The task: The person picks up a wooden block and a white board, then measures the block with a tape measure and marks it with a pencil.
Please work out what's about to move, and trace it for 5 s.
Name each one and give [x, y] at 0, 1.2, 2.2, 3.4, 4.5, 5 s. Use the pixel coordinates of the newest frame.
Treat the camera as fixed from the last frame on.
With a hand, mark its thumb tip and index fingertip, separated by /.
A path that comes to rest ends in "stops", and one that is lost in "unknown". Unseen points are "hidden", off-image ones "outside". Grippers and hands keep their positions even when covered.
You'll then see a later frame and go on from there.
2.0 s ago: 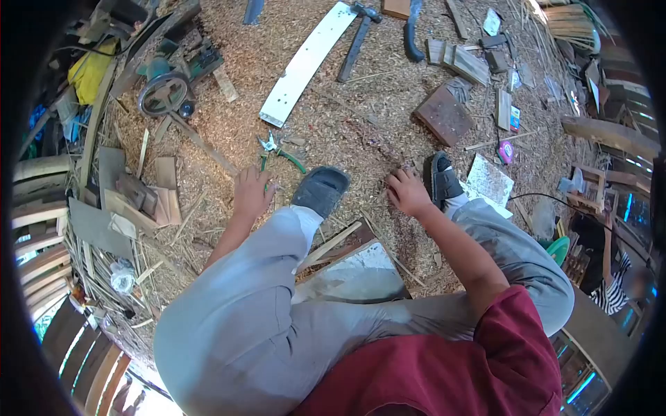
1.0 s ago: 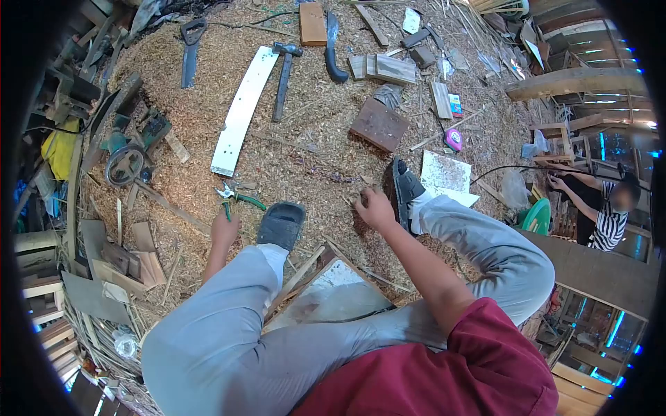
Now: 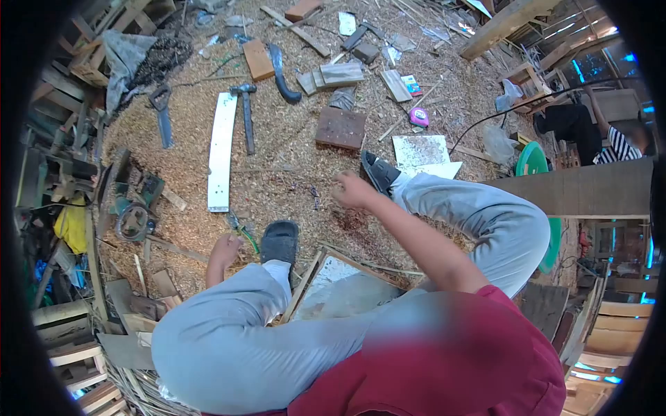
black pencil: hidden hidden [510, 105] [507, 115] [487, 107] [501, 103]
left hand: [238, 238]/[234, 236] [440, 114]/[445, 108] [474, 107]/[477, 104] [473, 113]/[476, 105] stops
right hand: [332, 194]/[334, 179] [504, 139]/[499, 135] [489, 116]/[493, 115] [499, 122]/[504, 124] [485, 120]/[486, 119] [494, 110]/[496, 112]

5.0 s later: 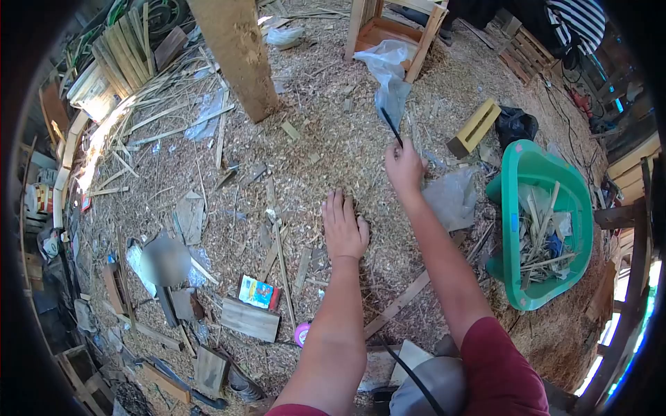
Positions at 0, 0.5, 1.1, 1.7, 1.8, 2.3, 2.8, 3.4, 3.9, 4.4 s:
black pencil: [392, 127] [385, 125] [379, 200] [394, 281] [405, 287] [432, 412] outside outside [262, 402] [259, 408]
printed plastic bag: [388, 80] [412, 86] [395, 152] [400, 233] [408, 236] [454, 356] outside outside [239, 353] [258, 361]
left hand: [358, 217]/[348, 196] [360, 216]/[352, 196] [352, 220]/[344, 197] [290, 348]/[294, 340] [288, 379]/[294, 372] outside outside outside outside/[234, 414] outside
right hand: [390, 147]/[397, 143] [389, 131]/[395, 135] [379, 209]/[382, 203] [391, 286]/[392, 276] [399, 291]/[402, 281] [417, 404]/[415, 395] outside outside [277, 389]/[280, 387] [274, 400]/[278, 392]

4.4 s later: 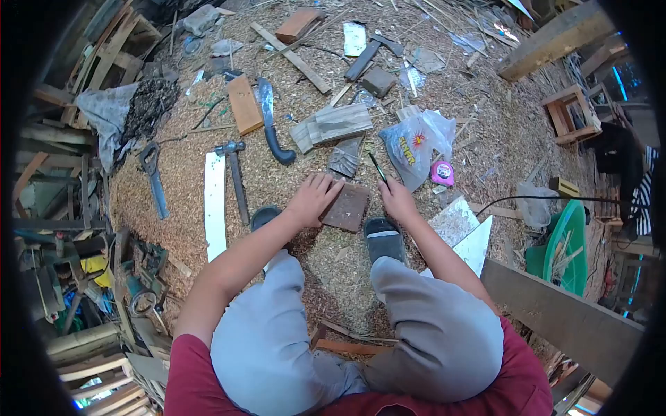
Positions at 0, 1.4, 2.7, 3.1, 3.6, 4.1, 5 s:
black pencil: [379, 171] hidden hidden hidden hidden [347, 201] [347, 201]
long white board: [214, 206] [219, 212] [264, 153] [285, 162] [278, 162] [323, 173] [279, 157]
dark brown square block: [344, 206] [293, 221] [290, 209] [279, 213] stops
left hand: [319, 223]/[343, 178] [236, 213]/[222, 200] [244, 147]/[253, 151] [265, 156]/[272, 151] [269, 162]/[244, 146] [283, 181]/[287, 173] [273, 166]/[278, 164]
right hand: [380, 183]/[384, 183] [300, 212]/[294, 202] [313, 198]/[313, 183] [311, 210]/[313, 199] [320, 205]/[316, 181] [388, 137]/[387, 104] [322, 205]/[321, 195]

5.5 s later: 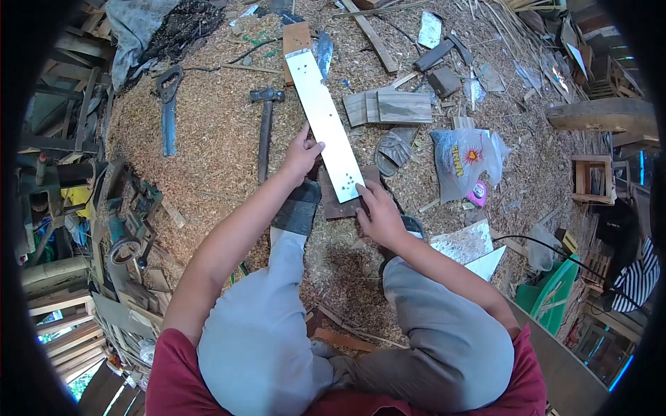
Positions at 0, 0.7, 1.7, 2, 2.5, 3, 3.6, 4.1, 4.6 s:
printed plastic bag: [466, 160] [466, 160] [466, 160] [466, 160] [466, 160] [466, 160] [458, 173] [450, 181] [450, 181]
gray-brown wooden block: [405, 107] [405, 107] [405, 107] [404, 106] [394, 114] [352, 182] [364, 183] [354, 179] [358, 180]
gray-brown wooden block: [464, 123] [464, 123] [464, 123] [464, 123] [464, 123] [464, 123] [464, 123] [468, 139] [487, 132]
left hand: [324, 145]/[309, 122] [326, 155]/[310, 126] [330, 184]/[321, 128] [338, 170]/[340, 146] [338, 182]/[339, 150] [336, 207]/[339, 157] [377, 204]/[385, 167] [373, 211]/[390, 161] [337, 207]/[339, 151]
right hand: [361, 211]/[361, 185] [364, 220]/[358, 194] [370, 200]/[363, 178] [394, 134]/[394, 106] [400, 141]/[403, 99] [369, 188]/[367, 153] [438, 181]/[441, 175] [453, 160]/[474, 149] [464, 142]/[489, 144]

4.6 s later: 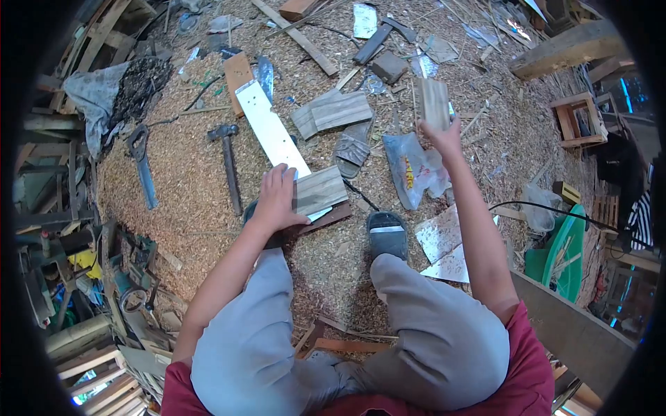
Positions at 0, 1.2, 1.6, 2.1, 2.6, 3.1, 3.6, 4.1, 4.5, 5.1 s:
gray-brown wooden block: [318, 190] hidden hidden hidden hidden [300, 175] [294, 167] [295, 197] [297, 188] [298, 183]
gray-brown wooden block: [435, 105] [301, 194] [306, 194] [307, 194] [308, 194] [308, 194] [307, 182] [305, 178] [301, 164] [307, 145]
left hand: [305, 221]/[292, 167] [293, 226]/[278, 184] [294, 221]/[280, 184] [294, 221]/[280, 184] [292, 221]/[282, 182] [282, 211]/[279, 179] [288, 211]/[270, 167] [288, 211]/[269, 166] [291, 210]/[259, 159] [291, 210]/[264, 159]
right hand: [417, 123]/[448, 116] [353, 203]/[337, 151] [344, 203]/[325, 167] [347, 203]/[323, 163] [342, 205]/[319, 166] [331, 204]/[327, 161] [336, 178]/[339, 166] [337, 170]/[338, 172] [335, 153]/[330, 150] [332, 145]/[333, 150]

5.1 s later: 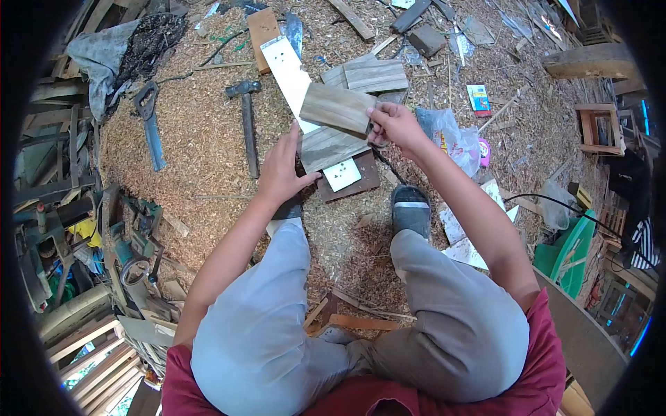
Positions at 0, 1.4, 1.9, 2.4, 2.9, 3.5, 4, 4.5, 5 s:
black pencil: [388, 164] hidden hidden [382, 159] [392, 152] [486, 168] [485, 146] [507, 152] [475, 113]
gray-brown wooden block: [332, 148] [345, 171] [348, 185] [348, 184] [347, 184] hidden hidden hidden [352, 198]
gray-brown wooden block: [338, 108] [356, 70] stops
pink and blue tape measure: [484, 152] [484, 152] [484, 152] [484, 152] [484, 152] [484, 152] [481, 150] [497, 140] [428, 144]
left hand: [318, 177]/[293, 118] [321, 190]/[322, 175] [321, 205]/[325, 187] [332, 215]/[330, 175] [337, 213]/[338, 177] [426, 212]/[431, 198] [462, 187]/[462, 177] [427, 145]/[424, 134] [371, 171]/[369, 152]
right hand: [369, 111]/[369, 116] [369, 167]/[365, 152] [376, 178]/[366, 164] [395, 171]/[396, 163] [400, 162]/[406, 157] [480, 170]/[480, 170] [469, 148]/[490, 146] [510, 143]/[482, 130] [440, 138]/[423, 108]

